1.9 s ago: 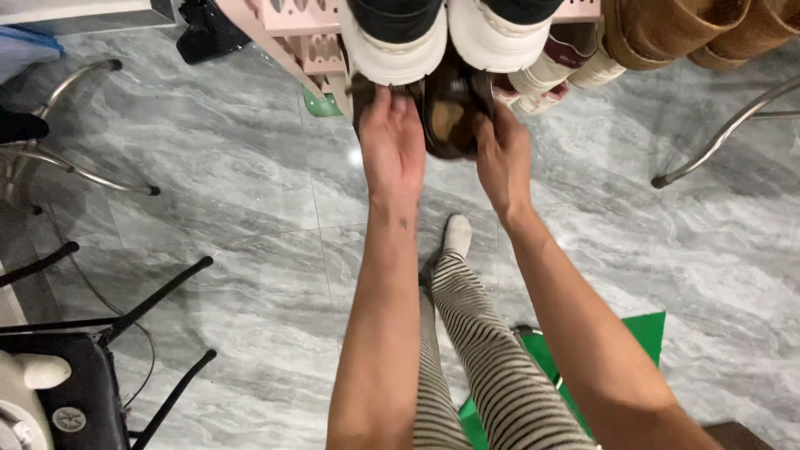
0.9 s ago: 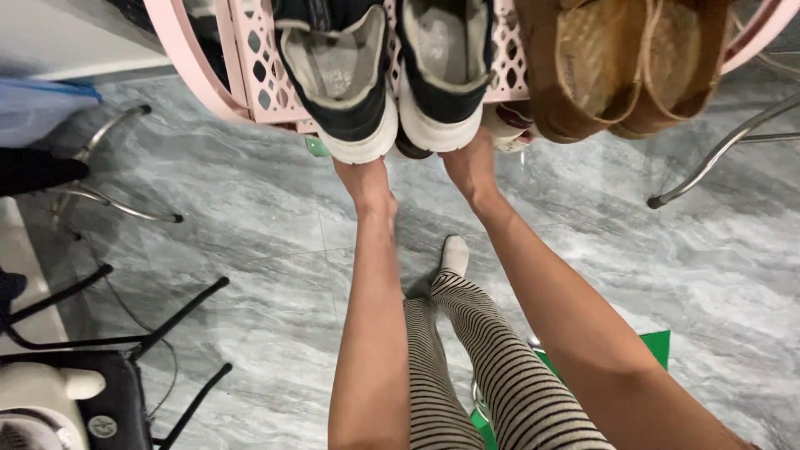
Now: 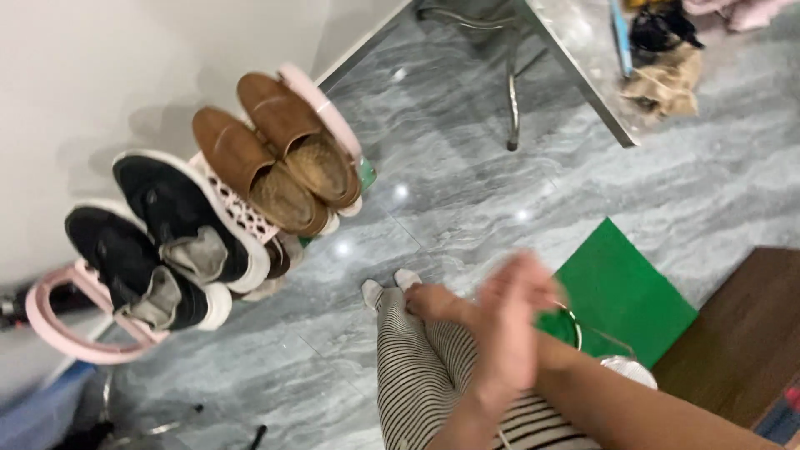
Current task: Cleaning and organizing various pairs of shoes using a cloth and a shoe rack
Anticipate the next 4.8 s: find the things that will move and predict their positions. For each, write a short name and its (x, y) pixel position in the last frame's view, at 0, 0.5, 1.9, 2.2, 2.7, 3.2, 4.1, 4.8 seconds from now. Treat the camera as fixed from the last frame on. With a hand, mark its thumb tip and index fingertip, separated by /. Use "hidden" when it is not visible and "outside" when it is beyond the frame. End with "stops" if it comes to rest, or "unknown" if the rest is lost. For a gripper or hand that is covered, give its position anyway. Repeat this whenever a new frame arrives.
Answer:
beige cloth: (665, 82) (665, 82) (501, 98) (432, 163) (368, 145) (375, 130) (193, 138) (151, 237)
tan leather loafer: (259, 171) (259, 171) (259, 171) (259, 171) (250, 166) (249, 150) (260, 263) (243, 284)
left hand: (537, 263)/(553, 286) (481, 222)/(480, 227) (496, 101)/(468, 102) (418, 136)/(394, 137) (264, 193)/(285, 188) (235, 146)/(257, 140) (330, 213)/(337, 224) (313, 211)/(311, 227)
right hand: (407, 295)/(406, 288) (605, 131)/(612, 129) (539, 79)/(514, 72) (448, 105)/(418, 98) (377, 125)/(359, 135) (383, 126)/(373, 116) (289, 182)/(199, 178) (246, 264)/(164, 253)

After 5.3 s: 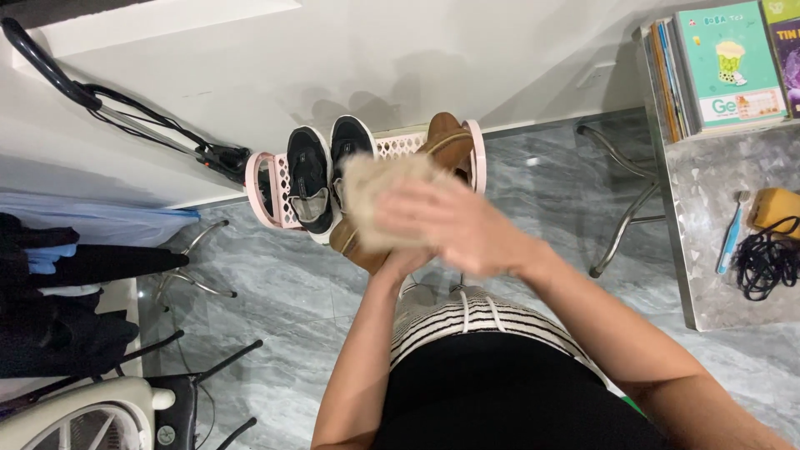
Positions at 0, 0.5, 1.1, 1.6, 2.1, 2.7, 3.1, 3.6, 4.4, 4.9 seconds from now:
beige cloth: (381, 198) (384, 206) (423, 139) (454, 97) (458, 92) (403, 160) (417, 107) (402, 88) (401, 140) (419, 133)
tan leather loafer: (375, 238) (404, 198) (387, 212) (399, 186) (418, 171) (392, 119) (391, 153) (399, 164) (394, 127) (418, 168)
left hand: (445, 220)/(450, 219) (445, 232)/(458, 223) (450, 219)/(449, 234) (334, 177)/(416, 142) (370, 178)/(419, 140) (340, 153)/(381, 129) (362, 150)/(386, 126) (353, 153)/(382, 125) (337, 159)/(383, 125) (365, 163)/(419, 127)
right hand: (416, 231)/(380, 205) (426, 247)/(373, 219) (448, 204)/(403, 168) (446, 164)/(422, 112) (471, 137)/(436, 92) (414, 227)/(385, 176) (420, 184)/(398, 123) (421, 157)/(379, 100) (411, 200)/(379, 147) (434, 190)/(405, 142)

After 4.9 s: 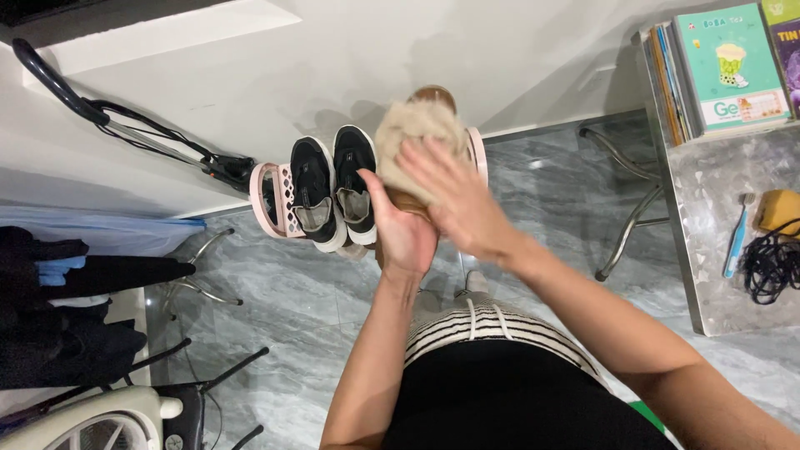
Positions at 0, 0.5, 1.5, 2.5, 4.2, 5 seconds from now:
beige cloth: (416, 141) (465, 91) (407, 146) (451, 133) (425, 135) (391, 158)
tan leather loafer: (416, 175) (422, 181) (385, 224) (401, 210) (387, 211) (389, 180)
left hand: (363, 171)/(416, 134) (370, 170)/(437, 142) (442, 221)/(429, 224) (434, 217)/(433, 225) (443, 227)/(447, 228) (326, 192)/(383, 141)
right hand: (431, 197)/(403, 151) (462, 143)/(434, 100) (434, 198)/(374, 165) (451, 171)/(418, 118) (435, 176)/(388, 147) (404, 208)/(370, 164)

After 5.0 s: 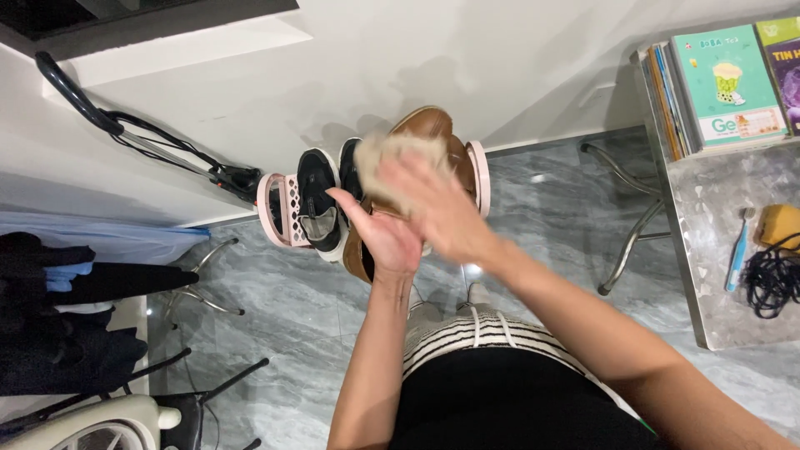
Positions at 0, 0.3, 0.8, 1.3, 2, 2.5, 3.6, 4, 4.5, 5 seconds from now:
beige cloth: (398, 166) (411, 144) (416, 98) (397, 125) (398, 108) (412, 213) (356, 184) (362, 98) (369, 93) (386, 86)
tan leather loafer: (395, 188) (388, 197) (415, 182) (395, 191) (405, 192) (359, 157) (337, 158) (349, 172) (350, 169) (367, 172)
left hand: (334, 198)/(389, 150) (337, 188)/(392, 150) (442, 205)/(445, 187) (351, 178)/(376, 147) (355, 174)/(387, 149) (330, 172)/(352, 152) (311, 178)/(339, 147) (325, 183)/(361, 150) (319, 172)/(359, 135) (409, 187)/(420, 182)
right hand: (409, 214)/(377, 171) (408, 197)/(387, 147) (436, 128)/(403, 86) (407, 187)/(371, 142) (402, 162)/(372, 119) (420, 268)/(390, 226) (364, 234)/(348, 183) (366, 138)/(379, 80) (362, 133)/(361, 82) (385, 119)/(366, 81)

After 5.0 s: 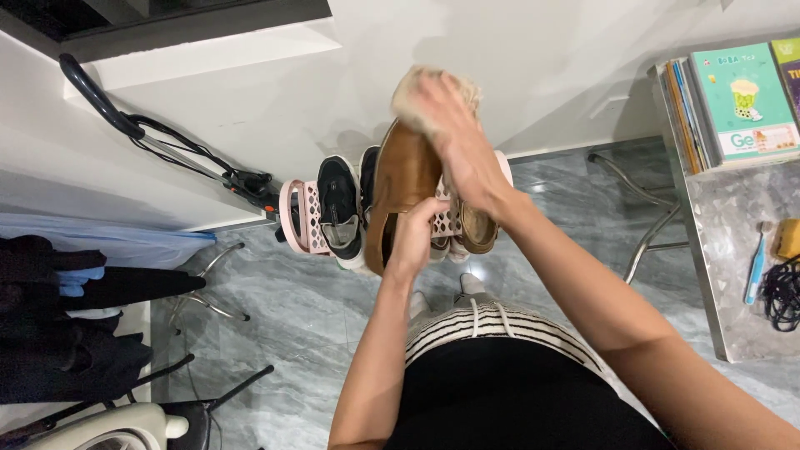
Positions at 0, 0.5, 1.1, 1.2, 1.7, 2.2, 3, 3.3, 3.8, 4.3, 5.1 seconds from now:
beige cloth: (431, 98) (395, 173) (454, 107) (447, 127) (518, 210) (540, 215) (563, 192) (504, 157) (479, 137) (503, 103) (451, 178)
tan leather loafer: (402, 181) (405, 196) (468, 180) (509, 157) (449, 164) (451, 147) stops
tan leather loafer: (476, 215) (476, 215) (476, 215) (476, 215) (476, 215) (476, 215) (495, 150) (500, 122) (497, 112) (448, 195) (429, 223)
left hand: (442, 197)/(450, 191) (440, 206)/(442, 226) (455, 213)/(455, 209) (432, 191)/(450, 179) (403, 175)/(424, 190) (462, 215)/(455, 213) (464, 174)/(478, 174) (464, 179)/(477, 168) (433, 160)/(464, 137) (477, 216)/(475, 238) (467, 245)/(456, 241)
right hand: (432, 130)/(407, 92) (431, 202)/(378, 186) (455, 143)/(428, 105) (449, 177)/(422, 129) (544, 212)/(522, 202) (566, 216)/(539, 204) (588, 199)/(567, 186) (493, 209)/(480, 163) (487, 191)/(458, 149) (506, 140)/(467, 93) (483, 205)/(420, 196)

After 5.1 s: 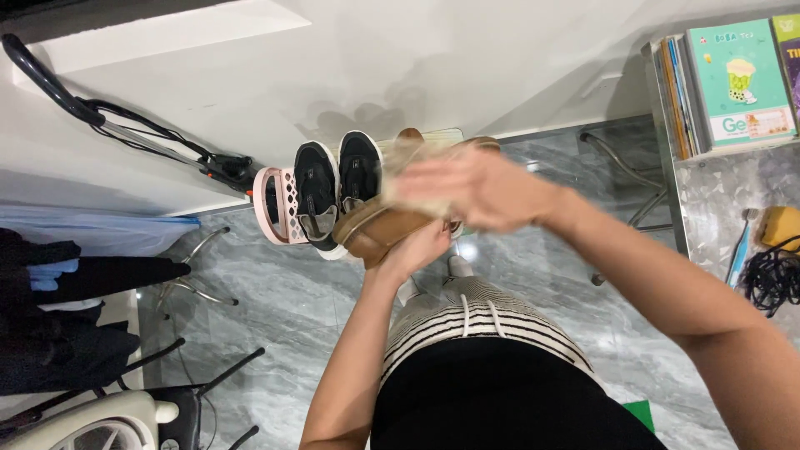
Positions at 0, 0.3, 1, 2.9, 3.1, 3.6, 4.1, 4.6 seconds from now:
beige cloth: (419, 175) (520, 125) (402, 201) (433, 161) (506, 97) (444, 92) (419, 152) (425, 122)
tan leather loafer: (400, 219) (412, 206) (458, 204) (399, 209) (446, 164) (433, 155) (447, 114) (458, 118)
left hand: (446, 234)/(436, 230) (444, 231)/(427, 245) (455, 256)/(449, 262) (449, 226)/(442, 226) (435, 209)/(433, 198) (363, 156)/(403, 121) (360, 151)/(404, 122) (375, 159)/(407, 125)
right hand: (451, 206)/(387, 194) (540, 76)/(536, 121) (424, 248)/(393, 236) (448, 199)/(420, 189) (503, 111)/(498, 77) (428, 140)/(414, 101) (415, 183)/(396, 151) (413, 153)/(401, 115)

